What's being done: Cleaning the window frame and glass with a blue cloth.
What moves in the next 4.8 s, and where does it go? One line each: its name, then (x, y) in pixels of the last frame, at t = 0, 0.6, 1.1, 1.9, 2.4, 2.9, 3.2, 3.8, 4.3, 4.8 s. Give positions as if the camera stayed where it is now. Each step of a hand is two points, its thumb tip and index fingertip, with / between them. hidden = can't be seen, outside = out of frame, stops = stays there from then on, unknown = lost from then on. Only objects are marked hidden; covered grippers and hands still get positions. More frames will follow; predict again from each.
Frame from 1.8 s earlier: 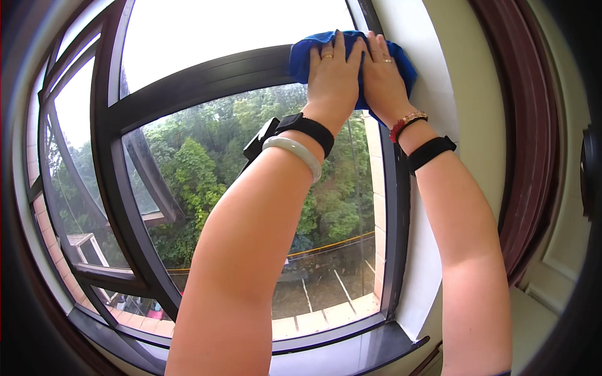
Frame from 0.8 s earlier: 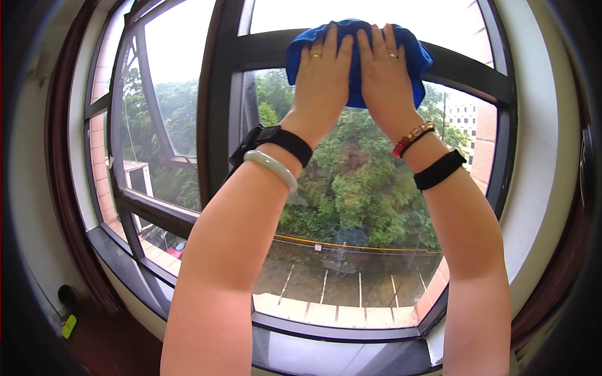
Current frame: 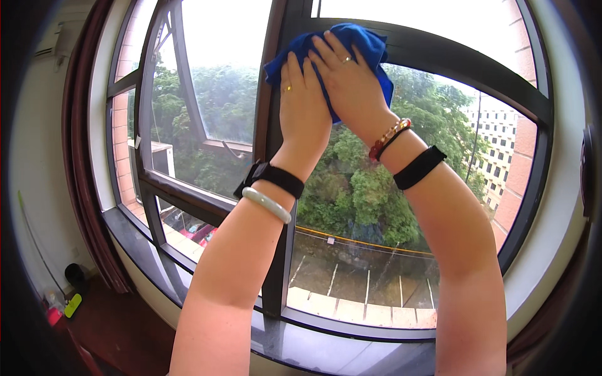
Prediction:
blue cloth: (327, 64) (343, 63) (449, 91) (527, 138) (517, 130) (438, 97) (366, 80) (304, 73) (294, 142) (287, 242)
left hand: (318, 89)/(307, 59) (337, 85)/(320, 58) (432, 108)/(430, 75) (510, 145)/(520, 124) (508, 138)/(518, 118) (419, 103)/(429, 80) (345, 89)/(351, 64) (303, 79)/(296, 45) (303, 160)/(290, 127) (296, 259)/(281, 237)
right hand: (328, 74)/(318, 51) (350, 79)/(341, 66) (459, 97)/(450, 81) (537, 138)/(535, 124) (529, 133)/(537, 123) (453, 99)/(462, 82) (378, 80)/(385, 62) (317, 80)/(319, 56) (312, 164)/(314, 132) (300, 260)/(299, 237)

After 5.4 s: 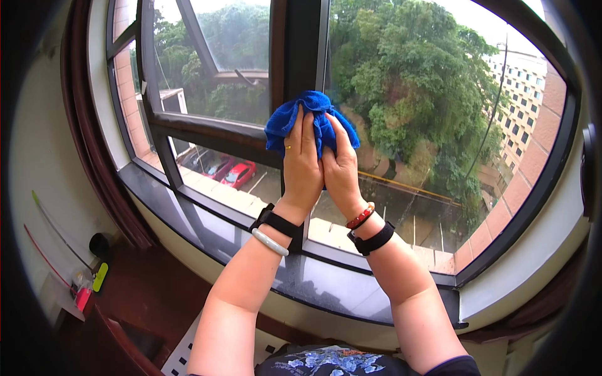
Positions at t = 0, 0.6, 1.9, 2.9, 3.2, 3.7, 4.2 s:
blue cloth: (311, 122) (301, 221) (314, 168) (375, 2) (376, 10) (368, 90) (402, 61)
left hand: (323, 144)/(308, 113) (311, 235)/(293, 217) (320, 186)/(317, 161) (370, 5)/outside (367, 12)/outside (357, 103)/(341, 76) (382, 73)/(388, 40)
right hand: (326, 148)/(327, 117) (311, 232)/(312, 217) (331, 180)/(332, 156) (379, 11)/outside (375, 23)/outside (371, 114)/(362, 83) (430, 76)/(423, 45)

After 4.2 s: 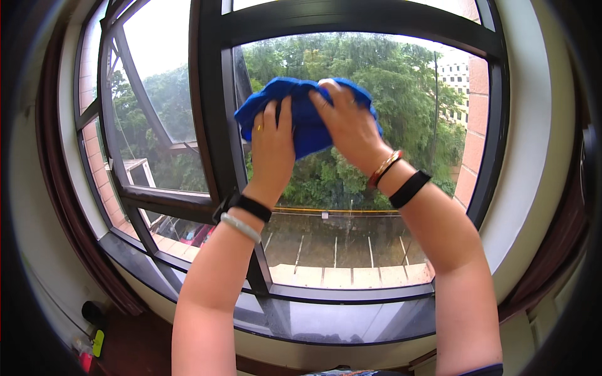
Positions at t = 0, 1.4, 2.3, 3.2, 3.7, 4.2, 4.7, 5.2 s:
blue cloth: (305, 111) (352, 152) (407, 64) (413, 151) (442, 84) (447, 93) (447, 156) (426, 223)
left hand: (293, 126)/(289, 97) (348, 169)/(336, 133) (403, 71)/(396, 41) (403, 168)/(409, 135) (442, 97)/(440, 62) (451, 101)/(450, 69) (444, 174)/(452, 142) (420, 239)/(433, 219)
right hand: (333, 116)/(319, 91) (367, 168)/(360, 134) (433, 72)/(421, 46) (432, 170)/(431, 144) (473, 87)/(463, 59) (471, 95)/(470, 67) (464, 167)/(471, 140) (434, 240)/(447, 220)

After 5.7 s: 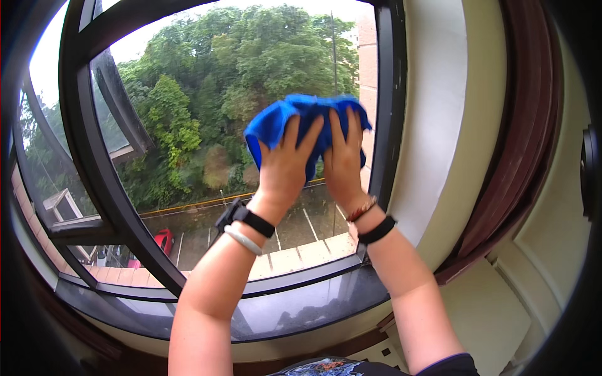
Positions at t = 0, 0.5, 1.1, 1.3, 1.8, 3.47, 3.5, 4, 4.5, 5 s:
blue cloth: (309, 130) (297, 124) (292, 178) (265, 126) (240, 91) (186, 161) (188, 168) (191, 189) (144, 120) (184, 219)
left hand: (304, 151)/(320, 121) (291, 144)/(301, 112) (277, 187)/(285, 160) (243, 135)/(256, 103) (233, 110)/(220, 71) (180, 172)/(164, 144) (183, 182)/(167, 155) (180, 204)/(172, 177) (133, 136)/(123, 103) (181, 226)/(161, 210)
right hand: (333, 148)/(334, 113) (319, 140)/(317, 105) (308, 190)/(303, 164) (296, 131)/(280, 103) (260, 91)/(243, 61) (205, 171)/(182, 150) (207, 180)/(185, 160) (215, 202)/(191, 185) (157, 132)/(136, 107) (199, 237)/(184, 223)

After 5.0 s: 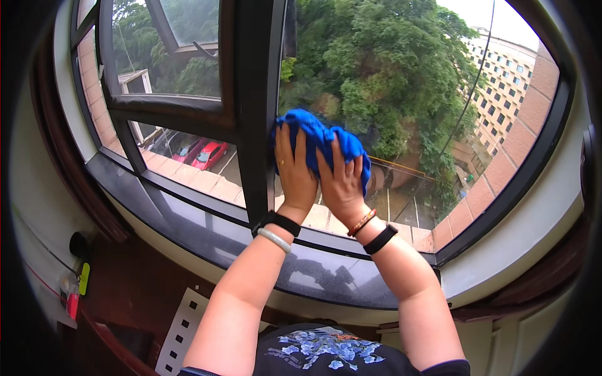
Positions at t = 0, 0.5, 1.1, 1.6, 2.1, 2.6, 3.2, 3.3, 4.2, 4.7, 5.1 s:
blue cloth: (320, 147) (311, 199) (378, 112) (350, 189) (370, 187) (420, 169) (403, 208) (422, 194) (431, 213) (482, 162) (434, 217)
left hand: (311, 152)/(301, 126) (303, 208)/(291, 188) (374, 133)/(369, 97) (349, 203)/(347, 182) (366, 200)/(370, 175) (419, 183)/(430, 161) (397, 221)/(411, 205) (415, 209)/(430, 190) (422, 225)/(439, 212) (474, 181)/(491, 159) (424, 233)/(440, 221)
right hand: (324, 172)/(317, 150) (318, 221)/(307, 205) (393, 138)/(390, 107) (355, 211)/(351, 194) (381, 207)/(377, 187) (425, 186)/(433, 166) (405, 225)/(416, 208) (423, 212)/(436, 194) (436, 227)/(449, 214) (489, 173)/(504, 155) (439, 230)/(454, 217)

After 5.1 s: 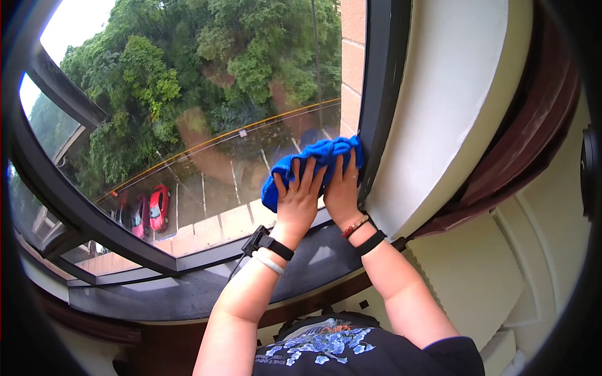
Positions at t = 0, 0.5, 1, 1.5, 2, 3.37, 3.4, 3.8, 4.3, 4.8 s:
blue cloth: (312, 165) (318, 203) (314, 201) (257, 162) (278, 217) (220, 228) (213, 224) (147, 187) (199, 242) (113, 186)
left hand: (313, 188)/(320, 167) (315, 225)/(322, 202) (298, 222)/(302, 208) (237, 186)/(238, 169) (278, 235)/(269, 223) (212, 240)/(209, 230) (206, 237)/(201, 226) (149, 209)/(137, 195) (195, 253)/(194, 247) (119, 205)/(101, 190)
right hand: (329, 175)/(338, 151) (325, 207)/(336, 190) (330, 207)/(327, 188) (295, 170)/(280, 156) (297, 220)/(291, 218) (247, 237)/(233, 234) (242, 233)/(226, 228) (184, 202)/(163, 193) (225, 252)/(212, 251) (148, 197)/(123, 185)

